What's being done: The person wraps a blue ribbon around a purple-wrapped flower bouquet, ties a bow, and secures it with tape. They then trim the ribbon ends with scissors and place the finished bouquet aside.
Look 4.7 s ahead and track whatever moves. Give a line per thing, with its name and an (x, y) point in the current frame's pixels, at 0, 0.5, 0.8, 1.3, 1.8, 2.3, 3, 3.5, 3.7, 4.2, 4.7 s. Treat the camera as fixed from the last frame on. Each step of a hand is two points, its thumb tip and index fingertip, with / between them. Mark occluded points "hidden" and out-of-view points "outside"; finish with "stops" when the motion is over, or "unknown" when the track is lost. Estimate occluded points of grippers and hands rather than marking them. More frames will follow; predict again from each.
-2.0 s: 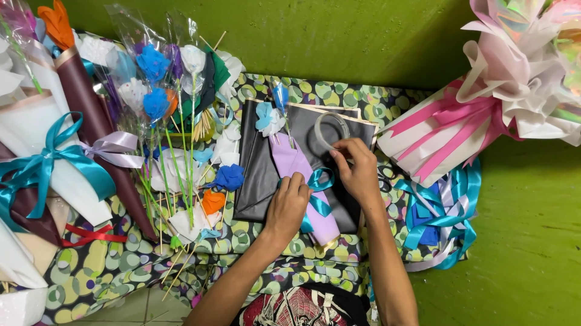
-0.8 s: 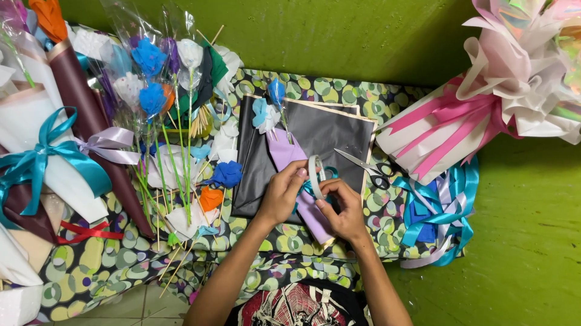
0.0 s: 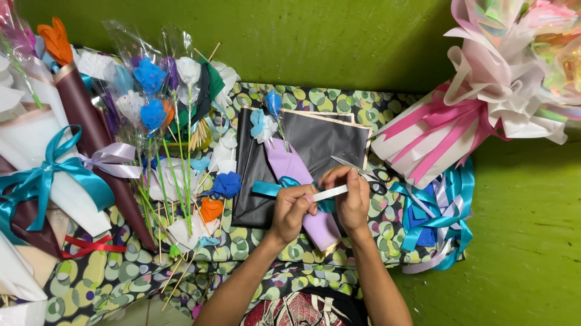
roll of clear tape: (330, 193) (323, 192) (333, 185) (333, 181) (337, 179) (332, 200) (324, 213) (328, 213) (332, 211) (328, 214) (334, 213)
left hand: (315, 195)/(316, 214) (317, 194)/(322, 207) (318, 192)/(328, 206) (322, 186)/(325, 203) (321, 196)/(337, 199) (322, 204)/(329, 216) (316, 216)/(322, 228) (315, 222)/(326, 233) (321, 222)/(332, 236) (319, 222)/(324, 235) (324, 218)/(326, 234)
right hand: (357, 168)/(327, 184) (327, 173)/(328, 203) (354, 159)/(349, 191) (341, 157)/(346, 189) (355, 148)/(354, 180) (340, 176)/(340, 204) (326, 189)/(333, 216) (343, 186)/(338, 211) (354, 184)/(343, 209) (339, 187)/(338, 212) (345, 186)/(342, 213)

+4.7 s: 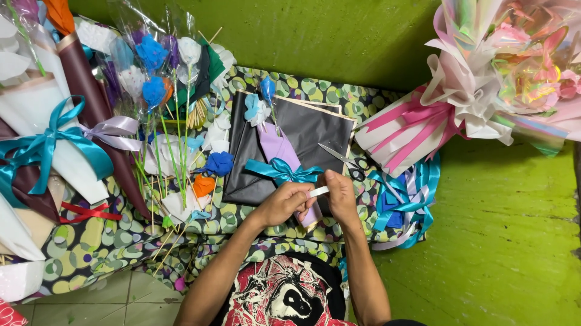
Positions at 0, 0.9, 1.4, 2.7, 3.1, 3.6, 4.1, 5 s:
roll of clear tape: (319, 192) (326, 190) (316, 193) (312, 195) (315, 197) (313, 196) (308, 198) (309, 201)
left hand: (310, 196)/(310, 210) (314, 199)/(315, 212) (312, 197)/(314, 209) (308, 199)/(304, 214) (306, 205)/(311, 215) (306, 202)/(306, 214) (307, 201)/(302, 214) (306, 207)/(307, 220)
right hand: (329, 169)/(325, 193) (345, 165)/(336, 193) (318, 173)/(322, 195) (307, 179)/(314, 197) (326, 172)/(322, 195) (319, 176)/(320, 197) (309, 181)/(316, 199) (308, 184)/(315, 201)

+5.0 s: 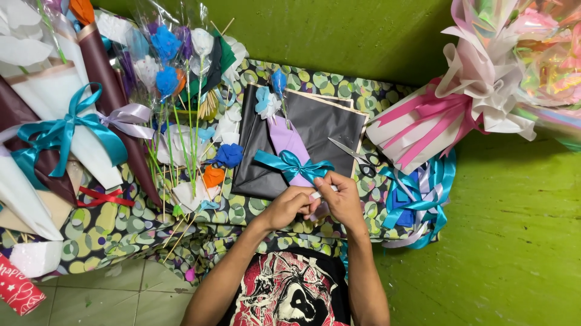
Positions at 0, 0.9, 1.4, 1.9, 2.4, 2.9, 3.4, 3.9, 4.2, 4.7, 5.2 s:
roll of clear tape: (317, 195) (319, 197) (317, 204) (316, 209) (330, 181) (327, 185) (326, 185) (326, 185) (327, 184) (328, 186) (332, 189)
left hand: (313, 201)/(314, 214) (310, 192)/(318, 188) (310, 191)/(307, 193) (304, 201)/(303, 197) (294, 205)/(289, 206) (303, 201)/(297, 201) (311, 189)/(309, 172) (297, 187)/(302, 167) (308, 177)/(305, 168) (323, 176)/(323, 168) (331, 188)/(328, 178)
right hand: (316, 178)/(323, 195) (322, 168)/(328, 186) (313, 176)/(323, 194) (309, 177)/(316, 194) (334, 165)/(336, 172) (337, 174)/(337, 177) (335, 175)/(335, 177) (334, 175)/(335, 178) (333, 176)/(334, 179) (332, 182)/(336, 182) (332, 184)/(335, 185)

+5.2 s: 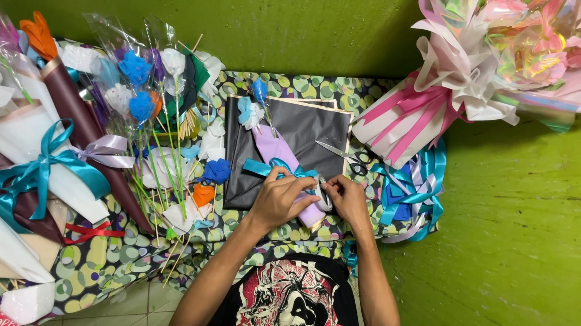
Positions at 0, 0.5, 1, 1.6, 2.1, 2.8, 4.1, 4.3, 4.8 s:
roll of clear tape: (322, 194) (322, 189) (323, 189) (322, 194) (321, 193) (330, 180) (345, 178) stops
black-handled scissors: (348, 157) (348, 157) (352, 159) (365, 174) (363, 188) (370, 182) (364, 172) stops
teal satin ribbon bow: (287, 172) (287, 172) (284, 171) (276, 169) (275, 168) (283, 172) (293, 173) stops
left hand: (319, 195)/(315, 185) (323, 193)/(327, 191) (324, 188)/(325, 187) (322, 181)/(323, 180) (322, 180)/(321, 180) (313, 174)/(316, 171) (299, 172)/(304, 162) stops
right hand: (324, 187)/(327, 188) (339, 174)/(339, 176) (369, 171)/(369, 165) (372, 189)/(381, 182) (379, 208)/(389, 190) (384, 197)/(390, 188) (299, 185)/(299, 179) (299, 188)/(298, 180) (300, 179)/(294, 173)

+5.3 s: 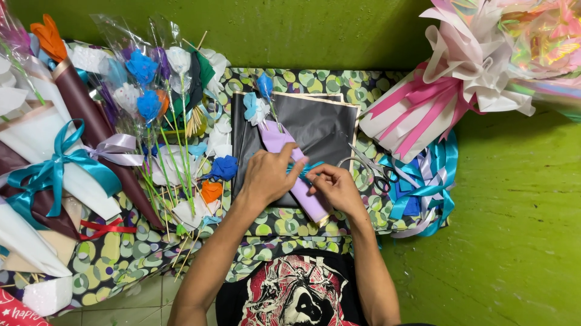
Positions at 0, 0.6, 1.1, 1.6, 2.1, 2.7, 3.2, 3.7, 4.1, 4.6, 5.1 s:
left hand: (303, 162)/(296, 150) (294, 174)/(291, 166) (294, 175)/(287, 175) (293, 175)/(287, 174) (292, 176)/(286, 174) (295, 177)/(294, 172) (296, 167)/(296, 167) (298, 167)/(298, 166) (296, 167)/(296, 165) (292, 165)/(293, 165) (293, 157)/(294, 157)
right hand: (310, 178)/(305, 174) (320, 175)/(319, 176) (312, 180)/(309, 175) (304, 185)/(300, 176) (306, 192)/(302, 175) (306, 188)/(300, 170) (307, 192)/(295, 175) (297, 185)/(298, 175) (297, 192)/(303, 173) (301, 180)/(312, 174) (305, 163)/(302, 155)

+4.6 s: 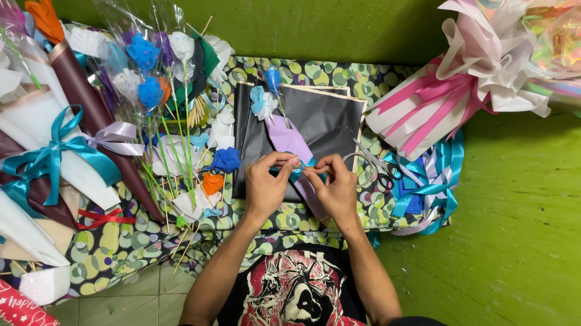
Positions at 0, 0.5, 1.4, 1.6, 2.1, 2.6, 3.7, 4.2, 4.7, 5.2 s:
left hand: (297, 159)/(298, 159) (299, 150)/(300, 151) (310, 160)/(311, 158) (316, 162)/(318, 159) (315, 154)/(314, 149) (299, 171)/(304, 158) (296, 172)/(292, 175) (296, 172)/(292, 176) (297, 168)/(292, 175) (295, 160)/(286, 176)
right hand: (305, 174)/(317, 168) (310, 157)/(308, 149) (313, 171)/(313, 176) (318, 177)/(316, 182) (319, 166)/(316, 177) (326, 169)/(322, 178) (307, 167)/(305, 178) (304, 172)/(309, 180) (303, 171)/(312, 182) (308, 177)/(315, 186)

